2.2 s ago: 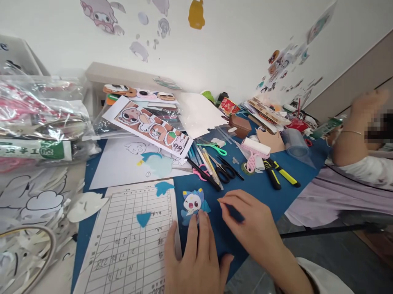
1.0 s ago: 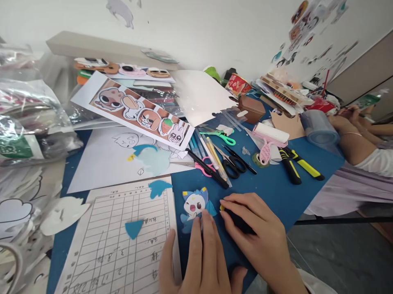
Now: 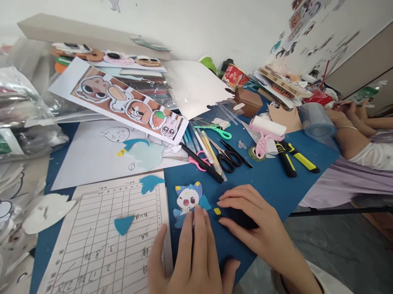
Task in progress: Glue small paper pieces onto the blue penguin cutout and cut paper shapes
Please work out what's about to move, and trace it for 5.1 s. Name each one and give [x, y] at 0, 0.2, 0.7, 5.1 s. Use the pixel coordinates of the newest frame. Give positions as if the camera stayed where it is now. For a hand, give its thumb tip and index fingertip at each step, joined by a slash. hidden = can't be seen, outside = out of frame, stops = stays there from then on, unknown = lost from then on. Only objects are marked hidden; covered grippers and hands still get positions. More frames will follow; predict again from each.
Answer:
small yellow paper piece: [217, 211] [217, 212] [216, 212] [200, 195]
left hand: [231, 254]/[209, 217] [229, 250]/[208, 215] [228, 250]/[211, 215] [201, 225]/[210, 214]
right hand: [222, 212]/[218, 208] [224, 211]/[216, 214] [218, 212]/[213, 210] [212, 195]/[203, 202]

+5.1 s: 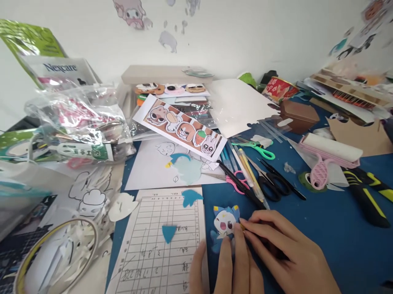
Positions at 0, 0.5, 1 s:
left hand: [241, 257]/[249, 245] [245, 261]/[251, 245] outside/[254, 246]
right hand: [256, 228]/[243, 231] [257, 236]/[239, 229] [261, 237]/[242, 232]

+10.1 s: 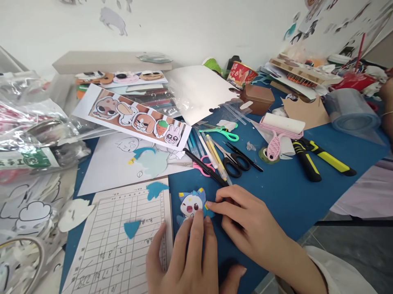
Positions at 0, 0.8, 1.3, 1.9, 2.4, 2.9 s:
left hand: [232, 257]/[209, 221] [229, 253]/[211, 218] stops
right hand: [223, 207]/[205, 206] [222, 211]/[206, 208] [215, 221]/[206, 211] [221, 221]/[210, 212] [224, 217]/[211, 213] [225, 217]/[213, 211]

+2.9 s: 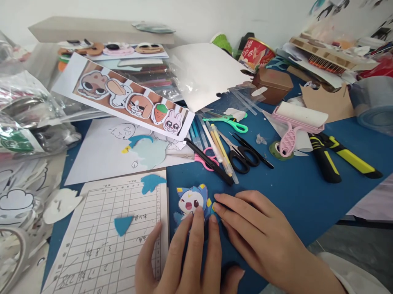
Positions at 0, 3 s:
right hand: [229, 220]/[215, 210] [249, 175]/[241, 178]

